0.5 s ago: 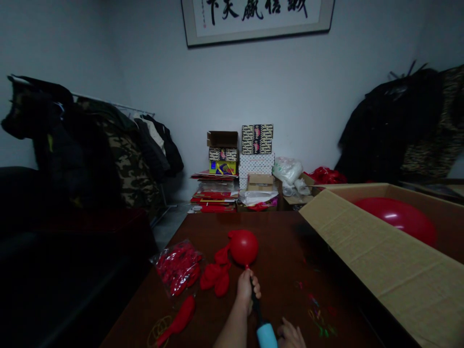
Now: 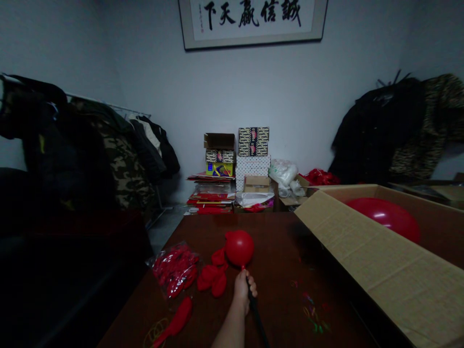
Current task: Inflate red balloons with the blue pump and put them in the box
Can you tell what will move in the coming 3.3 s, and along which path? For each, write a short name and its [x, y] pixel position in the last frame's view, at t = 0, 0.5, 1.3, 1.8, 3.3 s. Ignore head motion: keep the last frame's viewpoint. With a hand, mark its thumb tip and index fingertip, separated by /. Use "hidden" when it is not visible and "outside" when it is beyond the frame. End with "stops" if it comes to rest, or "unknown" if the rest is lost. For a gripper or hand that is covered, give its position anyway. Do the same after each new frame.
red balloon: [240, 248] [239, 246] [240, 238] [241, 233] [230, 227]
blue and black hand pump: [259, 326] [259, 318] [276, 335] [284, 323] [269, 321]
left hand: [246, 267]/[247, 276] [246, 264]/[247, 274] [247, 248]/[247, 257] [250, 243]/[251, 251] [240, 239]/[240, 246]
right hand: [257, 307]/[260, 311] [265, 330]/[266, 320] unknown

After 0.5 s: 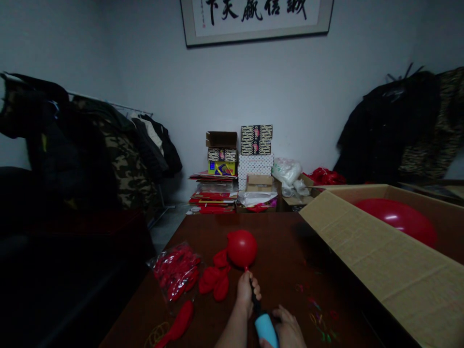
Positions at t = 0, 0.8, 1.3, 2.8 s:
red balloon: [242, 248] [243, 240] [244, 235] [233, 229]
blue and black hand pump: [264, 325] [282, 345] [291, 333] [275, 331]
left hand: [249, 267]/[251, 278] [251, 251]/[251, 260] [254, 245]/[255, 254] [243, 242]/[244, 249]

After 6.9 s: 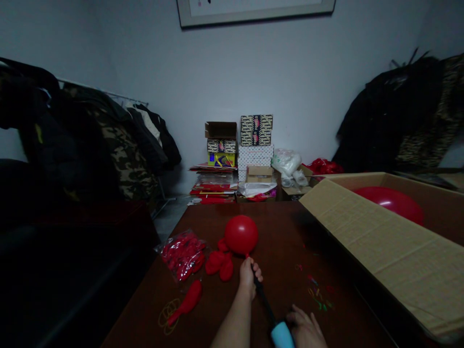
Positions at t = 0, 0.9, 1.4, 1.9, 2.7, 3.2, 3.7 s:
blue and black hand pump: [278, 330] [272, 325] [273, 325] [266, 307] [275, 325] [277, 333] [271, 315]

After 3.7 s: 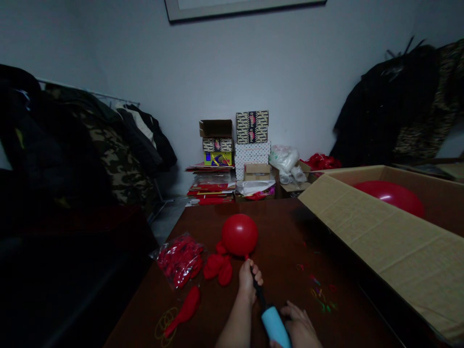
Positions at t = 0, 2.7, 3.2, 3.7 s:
right hand: [280, 341]/[279, 330] [292, 331]/[281, 331] unknown

